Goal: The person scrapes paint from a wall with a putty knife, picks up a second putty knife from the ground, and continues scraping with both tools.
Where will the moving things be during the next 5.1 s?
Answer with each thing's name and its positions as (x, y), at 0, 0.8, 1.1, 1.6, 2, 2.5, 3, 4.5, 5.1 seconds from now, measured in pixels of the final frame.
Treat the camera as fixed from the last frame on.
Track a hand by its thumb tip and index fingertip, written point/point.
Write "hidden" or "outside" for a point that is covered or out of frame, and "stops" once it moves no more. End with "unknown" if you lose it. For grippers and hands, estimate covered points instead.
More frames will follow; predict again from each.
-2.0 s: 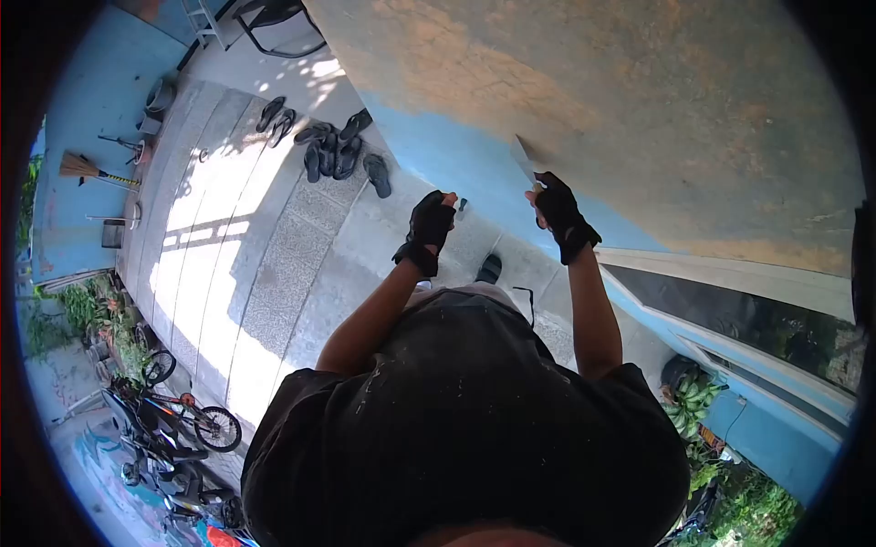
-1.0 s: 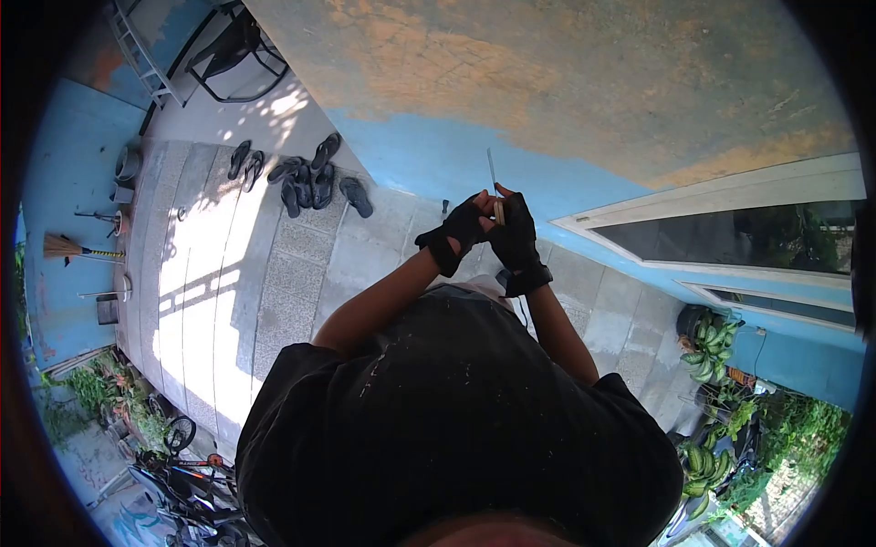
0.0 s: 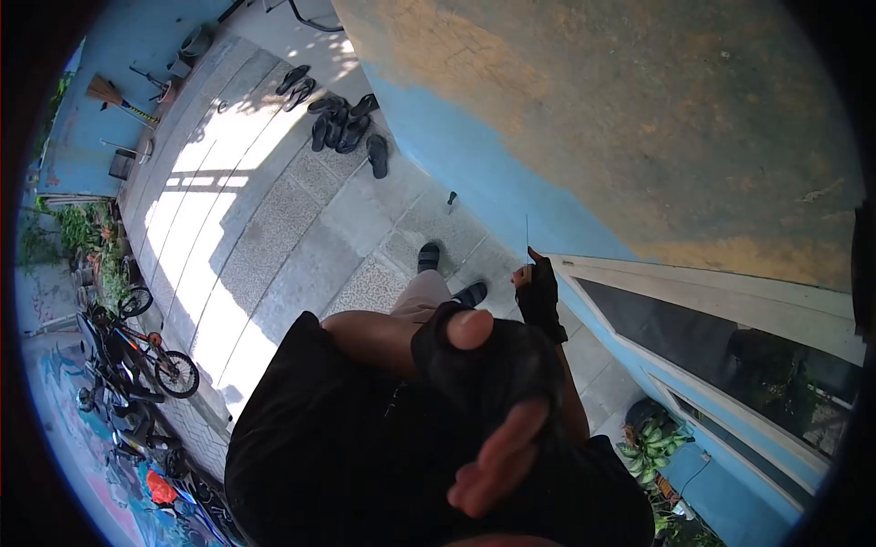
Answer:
putty knife with wooden handle: (528, 249) (529, 191) (529, 171) (526, 164) (529, 164) (525, 168) (523, 163) (503, 151) (519, 163)
left hand: (461, 285)/(476, 473) (508, 192)/(515, 204) (521, 163)/(551, 181) (514, 155)/(537, 179) (517, 156)/(536, 177) (514, 149)/(527, 171) (511, 146)/(520, 169) (492, 134)/(503, 156) (504, 141)/(513, 166)
right hand: (515, 274)/(526, 251) (516, 212)/(525, 198) (522, 190)/(518, 193) (529, 178)/(519, 191) (523, 196)/(525, 206) (516, 205)/(523, 213) (513, 200)/(520, 208) (500, 192)/(508, 195) (504, 197)/(511, 204)

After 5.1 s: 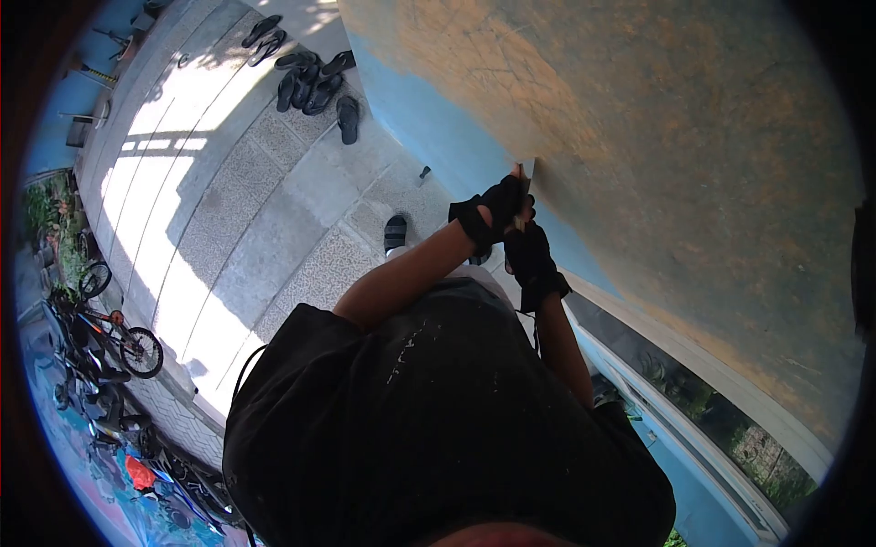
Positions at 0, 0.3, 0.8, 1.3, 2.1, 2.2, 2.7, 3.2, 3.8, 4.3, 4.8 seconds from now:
putty knife with wooden handle: (526, 189) (524, 188) (522, 184) (540, 216) (485, 245) (486, 258) (497, 344) (478, 400) (374, 427) (380, 436) (413, 414)
left hand: (514, 163)/(520, 195) (516, 165)/(522, 197) (517, 161)/(519, 193) (507, 187)/(517, 200) (465, 220)/(465, 222) (475, 243)/(474, 241) (476, 341)/(474, 336) (455, 391)/(455, 388) (373, 415)/(390, 427) (367, 451)/(372, 445) (392, 403)/(398, 393)
right hand: (503, 223)/(509, 229) (508, 224)/(513, 227) (503, 224)/(508, 222) (525, 235)/(528, 254) (472, 262)/(476, 273) (472, 275)/(476, 286) (487, 363)/(490, 364) (471, 408)/(472, 411) (364, 449)/(370, 439) (362, 441)/(363, 437) (395, 427)/(402, 416)

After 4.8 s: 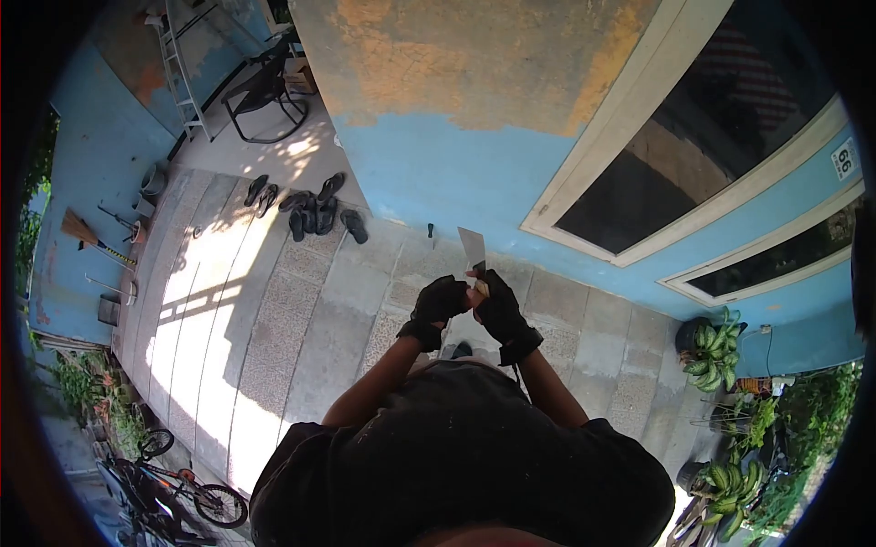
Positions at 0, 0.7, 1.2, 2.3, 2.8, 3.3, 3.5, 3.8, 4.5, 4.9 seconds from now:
putty knife with wooden handle: (478, 263) (448, 174) (475, 147) (469, 137) (480, 138) (470, 137) (473, 136) (471, 132) (476, 141) (471, 142)
left hand: (466, 300)/(467, 289) (418, 185)/(422, 194) (475, 156)/(482, 162) (471, 141)/(483, 142) (470, 137)/(486, 146) (477, 138)/(489, 148) (473, 136)/(489, 153) (471, 131)/(483, 146) (474, 144)/(489, 152) (477, 159)/(482, 162)
right hand: (472, 292)/(472, 277) (449, 181)/(448, 182) (477, 141)/(470, 142) (472, 139)/(470, 138) (480, 139)/(478, 139) (473, 140)/(473, 137) stops

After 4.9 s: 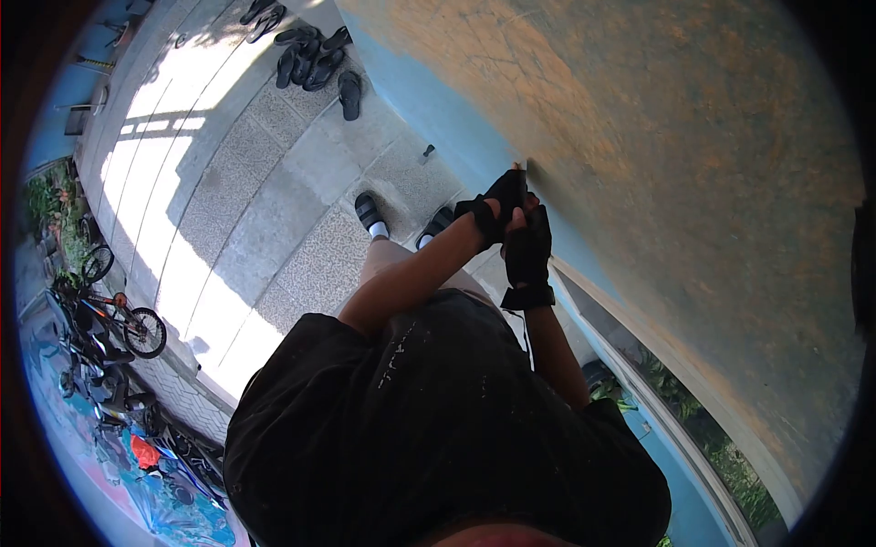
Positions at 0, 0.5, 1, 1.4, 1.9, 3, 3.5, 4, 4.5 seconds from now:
putty knife with wooden handle: (523, 179) (511, 168) (543, 198) (541, 192) (519, 173) (519, 168) (513, 162) (525, 174) (520, 172)
left hand: (517, 189)/(519, 197) (527, 195)/(521, 196) (534, 190)/(561, 210) (532, 178)/(550, 205) (523, 204)/(520, 196) (510, 221)/(512, 204) (510, 210)/(509, 199) (518, 209)/(515, 202) (517, 218)/(515, 200)
right hand: (517, 210)/(520, 195) (511, 198)/(514, 184) (537, 227)/(536, 209) (537, 224)/(529, 204) (520, 210)/(521, 190) stops

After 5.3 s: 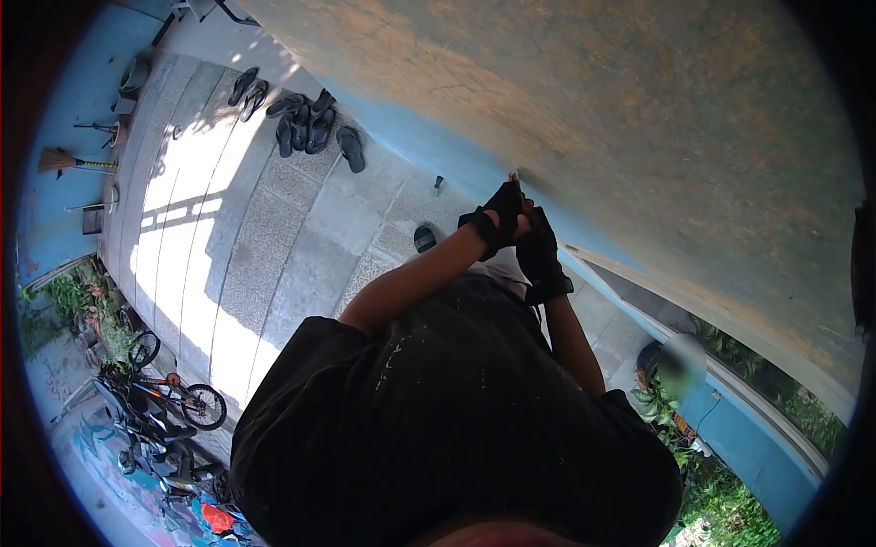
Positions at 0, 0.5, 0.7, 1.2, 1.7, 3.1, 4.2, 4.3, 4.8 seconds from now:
putty knife with wooden handle: (517, 186) (526, 189) (513, 177) (535, 204) (460, 190) (537, 220) (461, 227) (465, 229) (495, 260)
left hand: (519, 224)/(518, 215) (528, 229)/(530, 214) (529, 219)/(529, 210) (502, 200)/(515, 206) (486, 228)/(486, 212) (522, 220)/(526, 210) (459, 248)/(460, 210) (469, 256)/(468, 217) (504, 279)/(496, 248)
right hand: (519, 214)/(516, 204) (528, 221)/(524, 211) (518, 216)/(519, 202) (532, 222)/(529, 205) (466, 224)/(465, 195) (530, 252)/(537, 224) (441, 261)/(463, 235) (449, 264)/(469, 240) (491, 296)/(498, 267)

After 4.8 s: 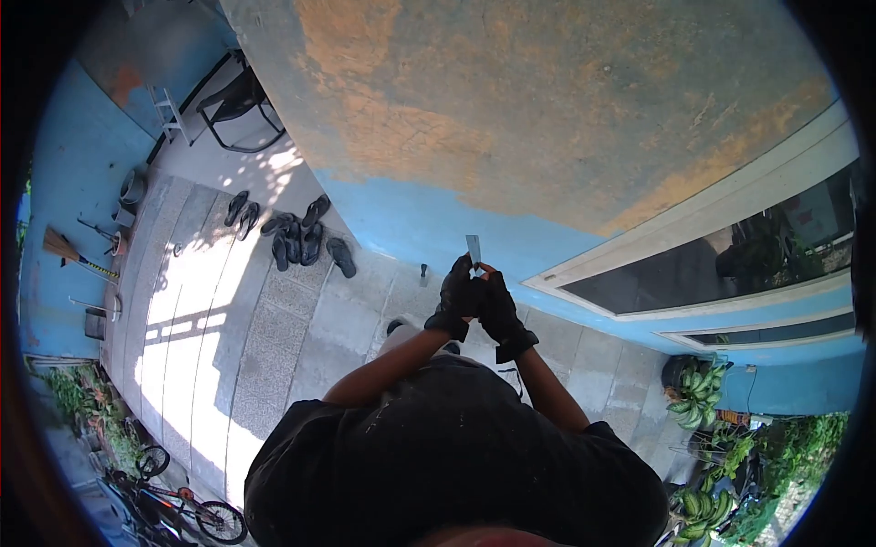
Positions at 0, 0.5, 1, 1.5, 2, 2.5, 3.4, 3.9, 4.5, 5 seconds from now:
putty knife with wooden handle: (475, 260) (495, 243) (499, 211) (483, 208) (478, 203) (479, 204) (467, 202) (481, 205) stops
left hand: (487, 276)/(473, 254) (498, 252)/(492, 235) (489, 209)/(513, 210) (470, 200)/(490, 213) (466, 198)/(484, 213) stops
right hand: (479, 284)/(479, 265) (490, 266)/(495, 249) (501, 230)/(492, 223) (491, 220)/(485, 224) (485, 216)/(486, 232) (485, 218)/(487, 234) (478, 214)/(479, 228) (489, 221)/(488, 235) stops

